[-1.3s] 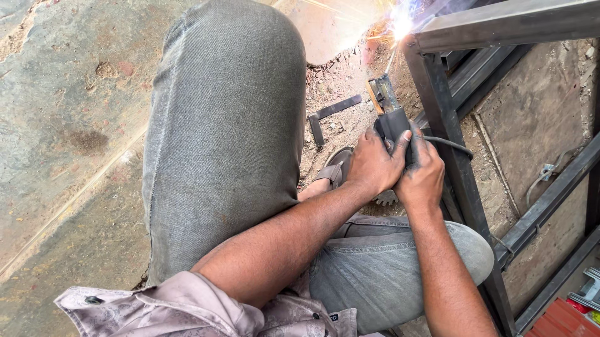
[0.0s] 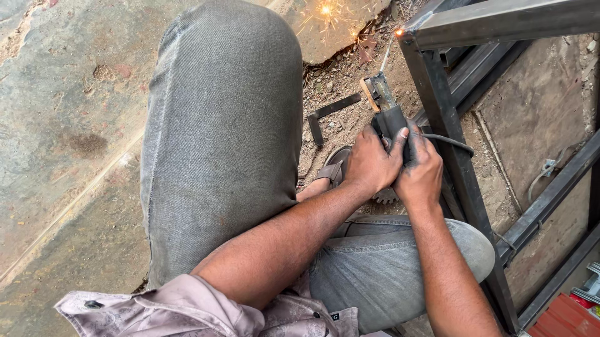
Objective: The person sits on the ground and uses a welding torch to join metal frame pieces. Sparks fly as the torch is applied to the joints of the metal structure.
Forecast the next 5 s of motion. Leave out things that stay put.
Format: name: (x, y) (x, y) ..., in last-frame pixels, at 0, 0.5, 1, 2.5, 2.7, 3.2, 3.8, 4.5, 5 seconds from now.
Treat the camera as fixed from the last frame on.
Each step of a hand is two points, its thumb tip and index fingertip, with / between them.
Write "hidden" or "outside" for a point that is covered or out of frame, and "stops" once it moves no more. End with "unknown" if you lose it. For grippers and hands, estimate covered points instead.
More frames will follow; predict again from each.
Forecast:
black and orange welding electrode holder: (389, 114) (392, 114) (393, 114) (391, 114) (393, 115) (396, 114) (395, 116) (395, 117) (401, 117)
left hand: (406, 133)/(374, 136) (409, 132)/(374, 134) (408, 132)/(375, 135) (405, 136)/(374, 136) (409, 137)/(375, 132) (411, 138)/(378, 136) (411, 138)/(377, 135) (410, 141)/(378, 137) (417, 141)/(383, 135)
right hand: (404, 147)/(412, 119) (405, 142)/(414, 118) (402, 147)/(415, 118) (402, 144)/(412, 119) (404, 143)/(412, 118) (404, 145)/(416, 118) (403, 144)/(414, 120) (404, 145)/(416, 122) (414, 160)/(426, 125)

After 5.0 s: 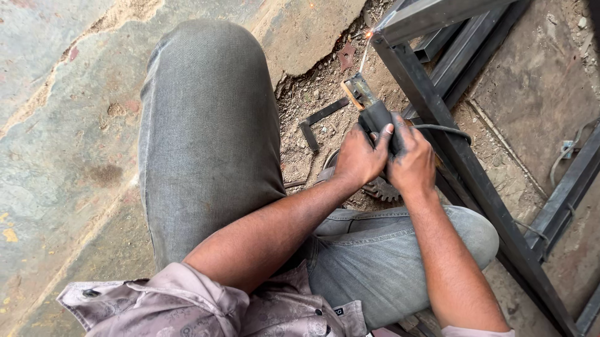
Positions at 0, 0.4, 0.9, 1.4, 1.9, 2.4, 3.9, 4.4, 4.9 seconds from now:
black and orange welding electrode holder: (373, 110) (371, 113) (371, 110) (371, 110) (372, 115) (375, 127) (371, 130) stops
left hand: (391, 128)/(364, 131) (388, 128)/(362, 135) (388, 127)/(364, 137) (387, 128)/(363, 129) (388, 132)/(362, 136) (388, 145)/(363, 149) (385, 148)/(364, 143) stops
right hand: (395, 146)/(397, 112) (395, 146)/(394, 114) (391, 140)/(394, 111) (392, 138)/(395, 112) (389, 143)/(393, 115) (384, 156)/(397, 128) (379, 167)/(391, 131) (380, 171)/(391, 133) (380, 162)/(391, 134)

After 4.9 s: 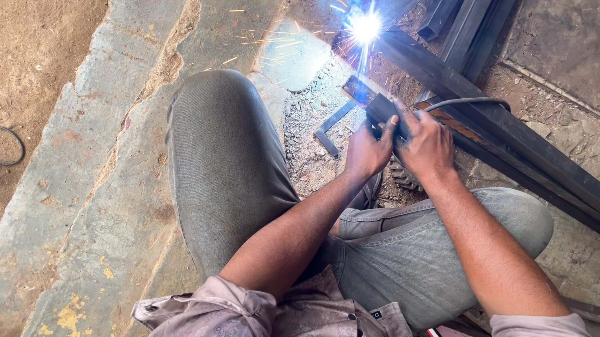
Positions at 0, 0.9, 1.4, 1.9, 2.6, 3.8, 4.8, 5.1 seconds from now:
right hand: (398, 132)/(398, 101) (405, 141)/(397, 108) (401, 138)/(397, 107) (405, 140)/(397, 108) (398, 134)/(395, 106) (394, 133)/(396, 110) (389, 132)/(399, 120) (403, 146)/(396, 111)

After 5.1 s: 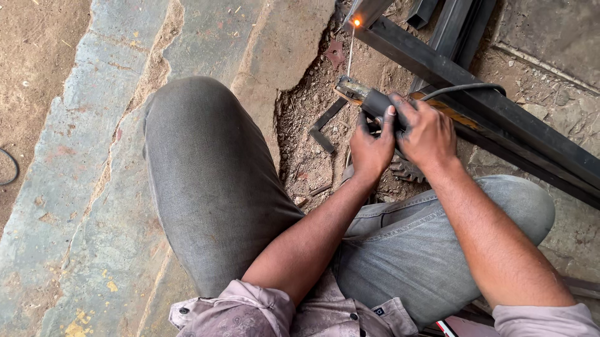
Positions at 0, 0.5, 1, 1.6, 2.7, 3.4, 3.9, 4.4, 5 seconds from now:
black and orange welding electrode holder: (374, 102) (373, 103) (374, 103) (373, 103) (375, 105) (373, 105) (373, 104) (373, 105) (389, 103)
right hand: (406, 130)/(395, 95) (406, 130)/(394, 96) (398, 129)/(393, 94) (403, 130)/(393, 96) (406, 133)/(395, 98) (402, 132)/(393, 97) (399, 135)/(392, 97) (400, 131)/(392, 97) (389, 124)/(404, 112)

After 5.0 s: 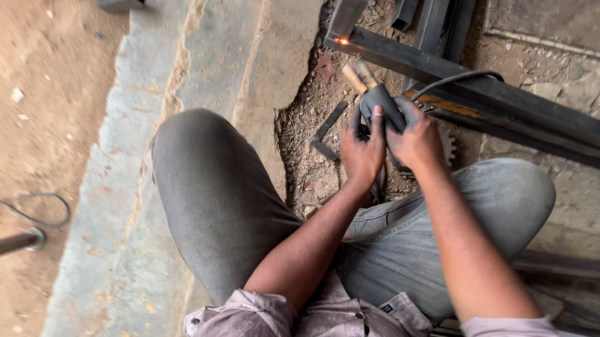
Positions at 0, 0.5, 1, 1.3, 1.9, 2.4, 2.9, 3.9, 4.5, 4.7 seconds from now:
black and orange welding electrode holder: (377, 99) (400, 95) (378, 91) (376, 91) (374, 91) (378, 89) (377, 89) (381, 91) (434, 25) (431, 33)
left hand: (380, 112)/(358, 107) (370, 94)/(373, 105) (354, 95)/(355, 103) (350, 101)/(346, 106) (345, 96)/(352, 112) (347, 94)/(356, 108) (348, 96)/(354, 110) (353, 88)/(344, 98) unknown
right hand: (381, 119)/(395, 104) (373, 105)/(384, 109) (356, 101)/(369, 98) (355, 102)/(368, 98) (353, 104)/(365, 102) (357, 101)/(375, 94) (356, 104)/(371, 103) (357, 103)/(374, 102) (433, 51)/(443, 22) (434, 55)/(428, 29)

